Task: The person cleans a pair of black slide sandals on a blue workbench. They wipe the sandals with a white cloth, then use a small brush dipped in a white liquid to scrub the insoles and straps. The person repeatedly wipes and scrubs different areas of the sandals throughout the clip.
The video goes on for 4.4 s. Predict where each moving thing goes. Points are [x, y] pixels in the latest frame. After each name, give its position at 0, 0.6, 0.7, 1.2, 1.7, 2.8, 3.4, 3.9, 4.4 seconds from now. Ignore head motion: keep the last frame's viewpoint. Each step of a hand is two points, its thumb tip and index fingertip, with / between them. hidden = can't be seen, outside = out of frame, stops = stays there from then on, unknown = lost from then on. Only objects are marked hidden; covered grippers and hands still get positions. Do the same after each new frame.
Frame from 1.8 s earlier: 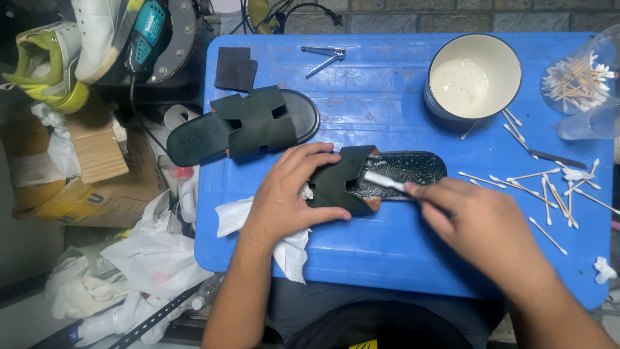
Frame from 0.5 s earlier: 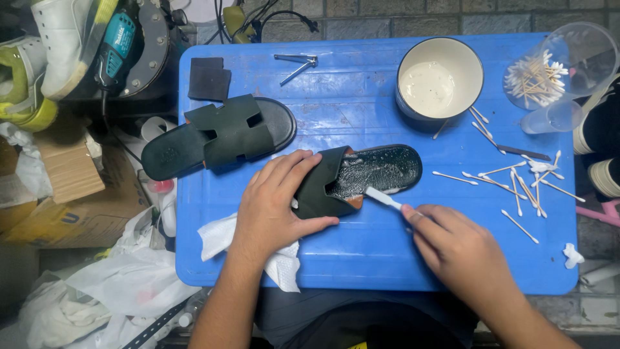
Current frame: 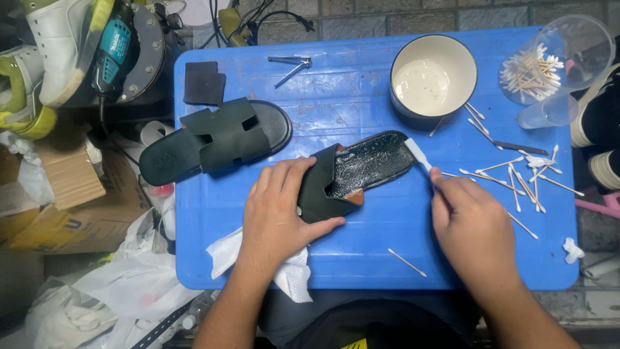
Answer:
white toothbrush: [432, 173] [415, 168] [422, 166] [409, 191] [413, 164] [377, 166] [375, 177] [385, 194] [381, 194]
left hand: [340, 224]/[312, 160] [344, 227]/[315, 159] [344, 227]/[315, 158] [343, 229]/[314, 159] [342, 232]/[315, 160] [322, 238]/[319, 160] [317, 233]/[308, 161] stops
right hand: [435, 189]/[432, 179] [420, 182]/[414, 171] [425, 179]/[422, 169] [417, 209]/[411, 194] [415, 179]/[413, 165] [391, 182]/[380, 165] [369, 188]/[359, 176] [389, 203]/[378, 192] [365, 206]/[356, 194]

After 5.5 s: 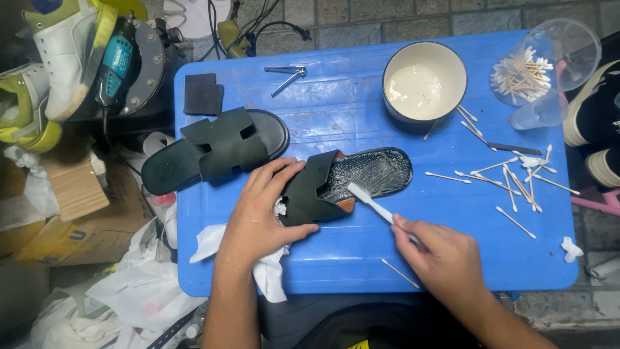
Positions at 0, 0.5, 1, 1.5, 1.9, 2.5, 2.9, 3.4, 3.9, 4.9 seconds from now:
white toothbrush: [387, 216] [432, 196] [400, 218] [418, 177] [424, 177] [399, 195] [369, 205] [374, 190] [377, 168] [371, 191]
left hand: [314, 233]/[303, 165] [313, 233]/[301, 167] [314, 234]/[302, 168] [318, 233]/[299, 174] [324, 236]/[298, 178] [326, 239]/[298, 174] [326, 238]/[299, 171] [321, 237]/[308, 171] stops
right hand: [403, 227]/[407, 216] [432, 216]/[438, 208] [413, 233]/[419, 223] [418, 194]/[423, 189] [427, 188]/[433, 182] [408, 213]/[414, 205] [380, 215]/[382, 203] [382, 200]/[378, 187] [382, 179]/[381, 169] [382, 204]/[376, 190]

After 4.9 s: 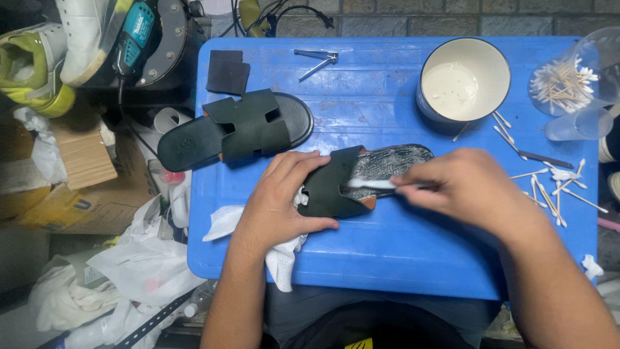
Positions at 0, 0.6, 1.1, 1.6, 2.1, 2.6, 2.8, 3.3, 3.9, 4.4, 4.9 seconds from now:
white toothbrush: [392, 184] [442, 203] [425, 208] [434, 198] [440, 193] [401, 193] [457, 187] [407, 186] [393, 171] [404, 176] [403, 204]
right hand: [404, 198]/[398, 183] [447, 221]/[452, 208] [440, 224]/[447, 212] [432, 217]/[439, 209] [443, 211]/[450, 202] [413, 210]/[418, 200] [459, 202]/[467, 194] [412, 204]/[418, 196] [392, 185]/[384, 172] [413, 191]/[404, 175] [423, 213]/[417, 196]

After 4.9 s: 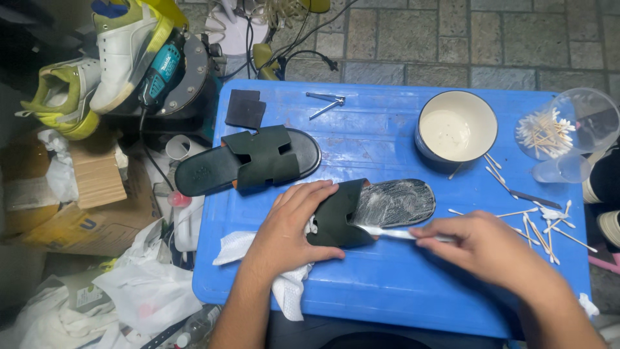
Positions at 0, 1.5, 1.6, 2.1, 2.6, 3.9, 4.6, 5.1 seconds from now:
black slide sandal: [356, 209] [365, 209] [365, 209] [356, 215] [353, 224] [366, 224] stops
white toothbrush: [405, 235] [501, 220] stops
white cloth: [275, 274] [316, 271] [359, 282] [420, 222] [383, 232] [412, 242] [386, 231] [397, 228]
left hand: [344, 259]/[335, 185] [307, 235]/[309, 237] [336, 263]/[340, 264] [360, 268]/[332, 191] [326, 254]/[348, 180] [333, 255]/[357, 189] stops
right hand: [424, 244]/[418, 228] [484, 257]/[506, 230] [424, 324]/[456, 265] [435, 242]/[444, 217] [403, 255]/[392, 233] [447, 286]/[424, 260] [393, 258]/[379, 243] [390, 257]/[395, 233]

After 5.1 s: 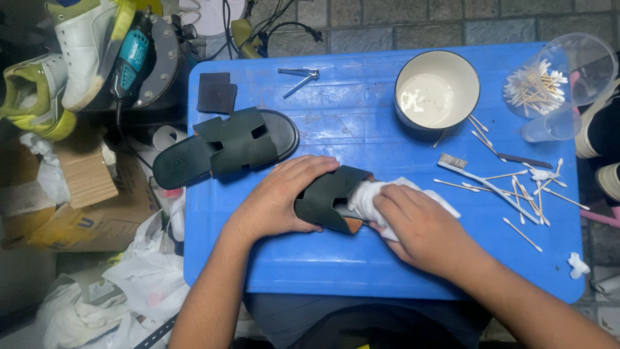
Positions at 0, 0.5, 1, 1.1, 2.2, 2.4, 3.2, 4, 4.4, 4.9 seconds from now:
white cloth: [386, 202] [384, 191] [398, 188] [392, 199] [432, 194] [411, 183] [426, 219] [411, 213] [434, 228] [468, 207]
right hand: [376, 233]/[379, 208] [375, 217]/[370, 188] [355, 222]/[336, 203] [373, 233]/[349, 212] [424, 206]/[423, 188] [401, 194]/[397, 174] [405, 245]/[407, 230] [382, 243]/[378, 229] [423, 235]/[426, 217] [466, 208]/[475, 192]

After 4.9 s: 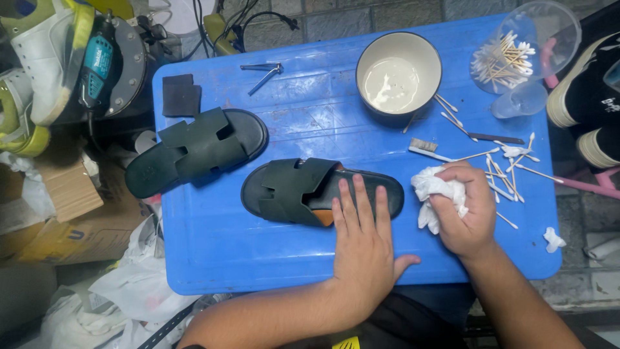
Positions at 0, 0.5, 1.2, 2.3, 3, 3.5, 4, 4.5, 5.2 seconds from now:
black slide sandal: [322, 193] [324, 192] [336, 187] [288, 216] [317, 199] [307, 195] stops
white toothbrush: [457, 165] [457, 165] [457, 165] [457, 165] [467, 167] [428, 85] [444, 167] [390, 162] [415, 176]
white cloth: [436, 194] [416, 189] [444, 221] [367, 211] [283, 196] [276, 194] stops
left hand: [420, 262]/[381, 194] [401, 259]/[388, 205] [355, 213]/[323, 178] [379, 274]/[383, 221] [290, 232]/[302, 183] [296, 224]/[290, 176] [295, 240]/[289, 179] [295, 240]/[276, 191] [295, 236]/[270, 193]
right hand: [434, 194]/[442, 178] [411, 192]/[411, 170] [449, 227]/[444, 216] [375, 230]/[390, 179] [469, 170]/[471, 159] [437, 79]/[442, 77] [451, 173]/[447, 167] [380, 171]/[380, 160] [413, 185]/[415, 173]

